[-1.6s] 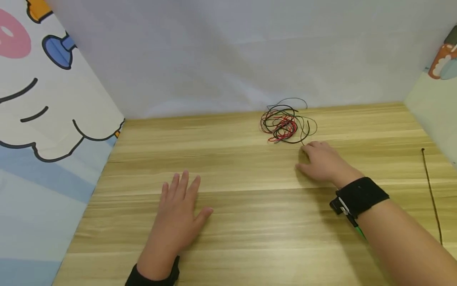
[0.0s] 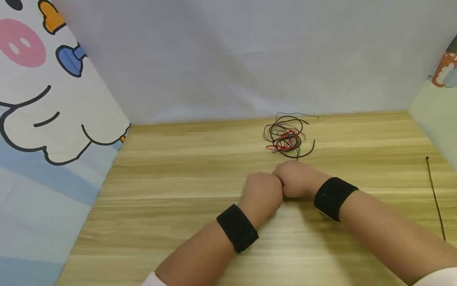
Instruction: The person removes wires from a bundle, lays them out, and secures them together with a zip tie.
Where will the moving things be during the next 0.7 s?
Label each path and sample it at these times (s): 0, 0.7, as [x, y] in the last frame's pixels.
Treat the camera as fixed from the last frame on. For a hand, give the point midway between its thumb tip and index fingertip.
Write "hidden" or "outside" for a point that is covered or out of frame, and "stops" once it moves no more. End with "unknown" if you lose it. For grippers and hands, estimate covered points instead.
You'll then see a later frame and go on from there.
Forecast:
thin dark brown wire: [296, 153] [268, 183]
thin red wire: [284, 140] [300, 144]
thick red wire: [285, 141] [304, 147]
left hand: [267, 189] [211, 219]
right hand: [271, 184] [276, 175]

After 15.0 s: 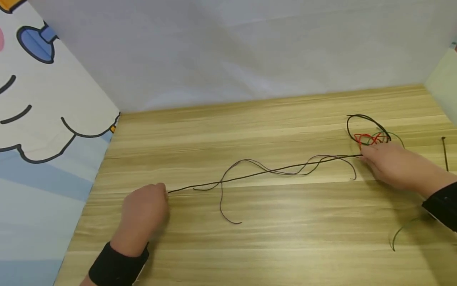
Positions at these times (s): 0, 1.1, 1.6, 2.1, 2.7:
thick black wire: [275, 170] [281, 156] [282, 161] [287, 159] [281, 161]
thin red wire: [375, 139] [392, 146] stops
left hand: [164, 194] [222, 189] [227, 200] [232, 191] [235, 191]
right hand: [354, 162] [343, 162] [330, 161] [337, 162] [340, 162]

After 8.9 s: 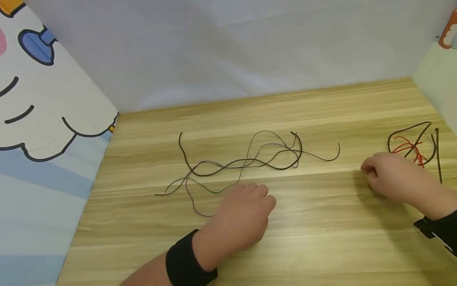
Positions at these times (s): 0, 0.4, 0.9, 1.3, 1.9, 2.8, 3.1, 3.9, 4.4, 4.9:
thin red wire: [418, 160] [385, 197] [365, 186] [342, 189] [363, 165] [305, 172] [276, 168] [245, 166] [245, 188] [243, 196]
left hand: [259, 206] [283, 206] [304, 204] [318, 190] [307, 194] [246, 186] [205, 182] [174, 177] [178, 180] [177, 182]
right hand: [353, 172] [352, 174] [348, 176] [322, 179] [311, 184] [319, 172] [326, 164] [323, 164] [340, 161] [396, 176]

